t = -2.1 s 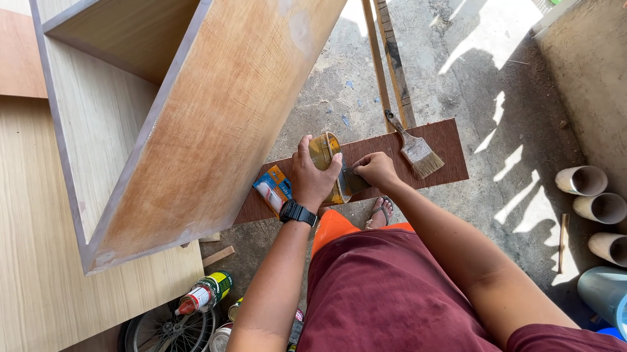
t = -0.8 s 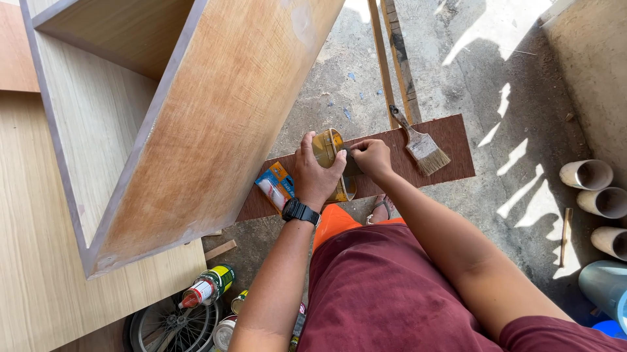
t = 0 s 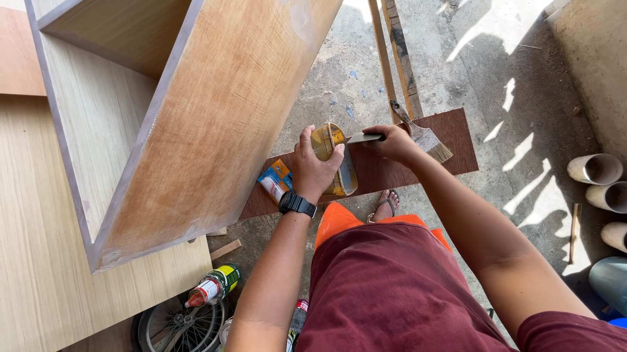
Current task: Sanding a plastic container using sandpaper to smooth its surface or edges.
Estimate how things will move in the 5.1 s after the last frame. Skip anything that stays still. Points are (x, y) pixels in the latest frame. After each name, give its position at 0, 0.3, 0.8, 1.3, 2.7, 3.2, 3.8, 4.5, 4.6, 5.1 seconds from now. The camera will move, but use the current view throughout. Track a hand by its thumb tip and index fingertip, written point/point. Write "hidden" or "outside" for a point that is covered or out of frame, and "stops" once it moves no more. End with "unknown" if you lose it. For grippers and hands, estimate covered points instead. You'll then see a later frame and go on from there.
flat black square scraper: (364, 139) (381, 134) (379, 131) (363, 132) (362, 152) (370, 154) (365, 156) (353, 144) (353, 145) (355, 153)
right hand: (363, 146)/(362, 133) (376, 141)/(372, 127) (370, 136)/(379, 129) (359, 138)/(371, 131) (363, 158)/(368, 151) (365, 158)/(372, 151) (360, 160)/(368, 152) (351, 151)/(363, 134) (351, 152)/(361, 141) (355, 159)/(363, 149)

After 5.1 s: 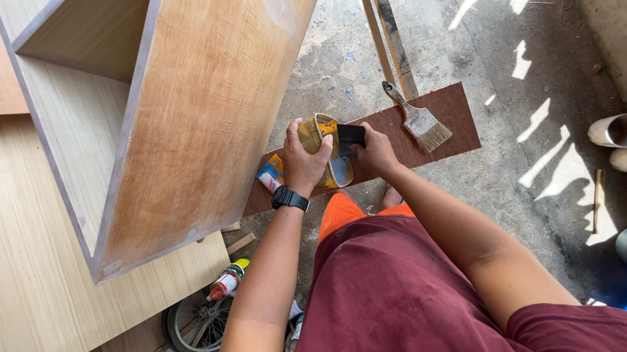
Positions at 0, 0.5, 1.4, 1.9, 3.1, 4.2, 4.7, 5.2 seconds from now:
flat black square scraper: (351, 140) (355, 149) (352, 147) (356, 157) (377, 126) stops
left hand: (328, 138)/(299, 119) (325, 139)/(298, 122) (320, 142)/(294, 125) (316, 143)/(292, 127) (309, 151)/(279, 141) (342, 172)/(298, 158) stops
right hand: (351, 146)/(359, 134) (355, 155)/(365, 135) (352, 156)/(361, 148) (353, 169)/(360, 154) (378, 139)/(386, 137) (346, 161)/(345, 160) (342, 159)/(347, 158) (344, 166)/(346, 161)

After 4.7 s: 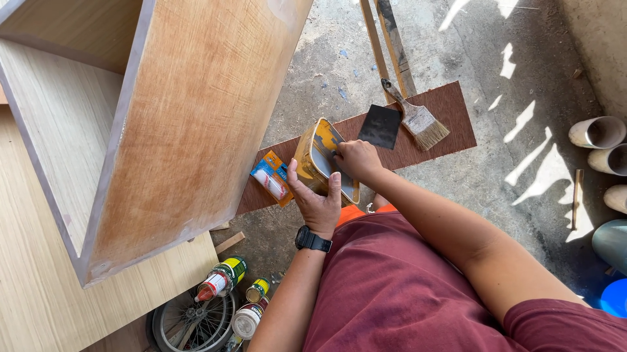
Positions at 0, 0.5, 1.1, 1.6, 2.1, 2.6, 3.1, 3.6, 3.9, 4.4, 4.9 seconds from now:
blue-gray dried paint flake: hidden hidden hidden hidden (341, 154) (347, 144) (361, 143) (327, 54) (343, 55) stops
left hand: (339, 174)/(294, 161) (339, 174)/(295, 160) (337, 174)/(293, 160) (341, 175)/(297, 158) (340, 175)/(297, 159) (337, 176)/(295, 160) (327, 173)/(287, 157) (325, 171)/(285, 155) (322, 171)/(283, 154) (324, 168)/(285, 150) (327, 172)/(288, 153)
right hand: (338, 158)/(343, 156) (340, 164)/(342, 160) (340, 167)/(343, 162) (344, 163)/(336, 155) (341, 163)/(337, 151) (346, 150)/(341, 142) (360, 148)/(352, 140) (349, 94)/(348, 72) (382, 114)/(379, 118) (363, 130)/(373, 120) (375, 131)/(370, 97)

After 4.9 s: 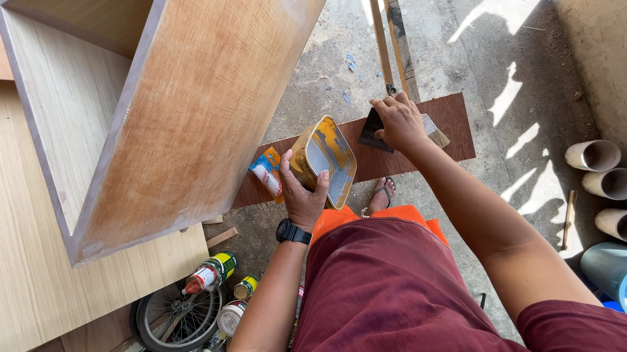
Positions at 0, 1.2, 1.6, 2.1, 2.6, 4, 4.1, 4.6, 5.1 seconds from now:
flat black square scraper: (376, 131) (392, 136) stops
left hand: (326, 172)/(289, 150) (352, 193)/(309, 178) (354, 198)/(313, 185) (352, 200)/(312, 189) (352, 199)/(312, 190) (338, 190)/(296, 179) (337, 189)/(295, 177) (338, 190)/(299, 177) (339, 191)/(301, 173)
right hand: (376, 136)/(374, 102) (338, 156)/(335, 151) (327, 151)/(330, 154) (333, 152)/(332, 155) (328, 157)/(331, 153) (348, 131)/(351, 131) (347, 122)/(356, 113) (341, 112)/(337, 110) (335, 154)/(331, 156)

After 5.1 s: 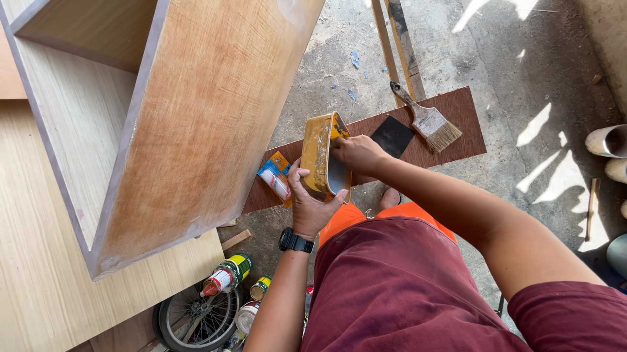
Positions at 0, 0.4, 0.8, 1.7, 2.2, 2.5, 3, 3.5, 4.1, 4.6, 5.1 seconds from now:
yellow plastic container: (325, 154) (322, 155) (324, 152) (324, 147) (325, 146) (330, 153) (341, 166) stops
left hand: (346, 192)/(307, 176) (339, 190)/(302, 170) (334, 183)/(302, 156) (333, 180)/(303, 148) (336, 178)/(304, 150) (349, 190)/(310, 158) (365, 204)/(328, 178) (331, 159)/(317, 133) (328, 162)/(317, 136) stops
right hand: (342, 154)/(338, 155) (337, 153)/(337, 153) (329, 154)/(331, 153) (334, 153)/(335, 153) (347, 146)/(345, 141) (362, 93)/(362, 99) (357, 141)/(354, 140) (338, 150)/(337, 152) (334, 151)/(334, 149) (331, 154)/(335, 150) (345, 142)/(345, 143)

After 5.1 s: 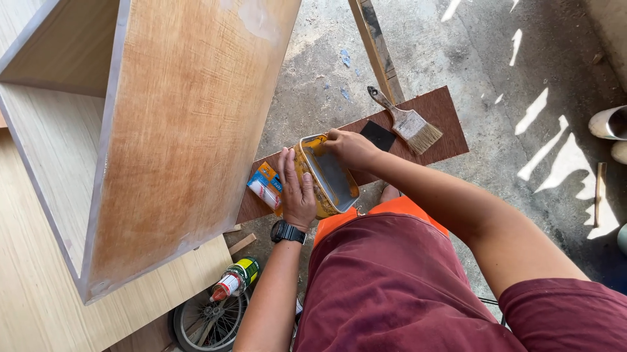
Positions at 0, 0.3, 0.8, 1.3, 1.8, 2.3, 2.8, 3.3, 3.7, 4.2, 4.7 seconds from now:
right hand: (329, 150)/(330, 151) (325, 157)/(327, 159) (319, 158)/(321, 155) (326, 158)/(322, 156) (332, 170)/(331, 169) (342, 140)/(342, 135) (328, 96)/(336, 102) (323, 158)/(324, 159) (320, 158)/(324, 158) (320, 161)/(323, 161) (317, 160)/(317, 155)

